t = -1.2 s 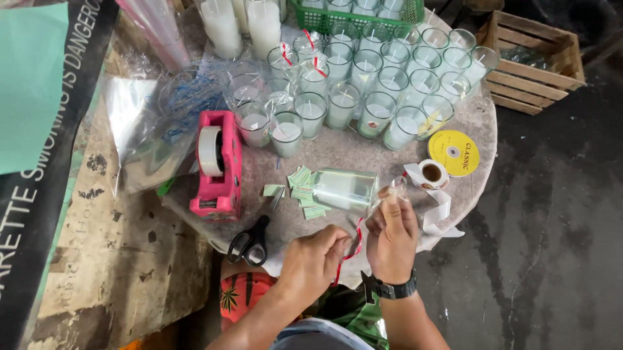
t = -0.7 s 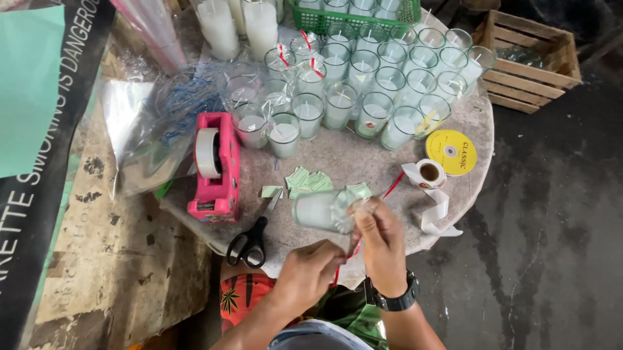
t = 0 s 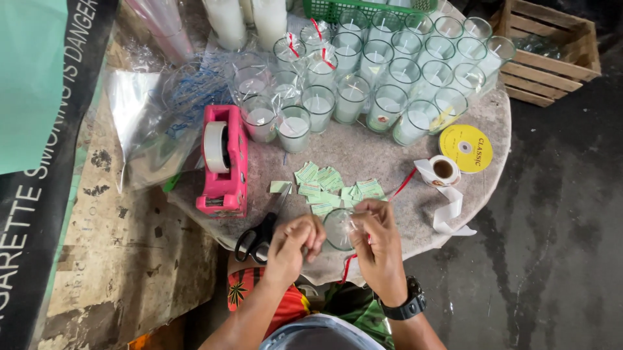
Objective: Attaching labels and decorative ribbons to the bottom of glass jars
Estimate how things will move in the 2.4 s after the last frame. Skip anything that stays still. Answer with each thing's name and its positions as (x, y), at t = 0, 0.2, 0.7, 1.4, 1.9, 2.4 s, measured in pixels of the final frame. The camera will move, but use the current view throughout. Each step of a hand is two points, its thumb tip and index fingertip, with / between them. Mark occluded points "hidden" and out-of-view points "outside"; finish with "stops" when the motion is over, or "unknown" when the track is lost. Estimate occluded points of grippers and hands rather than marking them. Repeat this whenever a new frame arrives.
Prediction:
left hand: (308, 226)/(308, 247) (321, 239)/(330, 254) (319, 238)/(312, 251) (332, 250)/(331, 270) (335, 226)/(334, 218) (346, 235)/(344, 231)

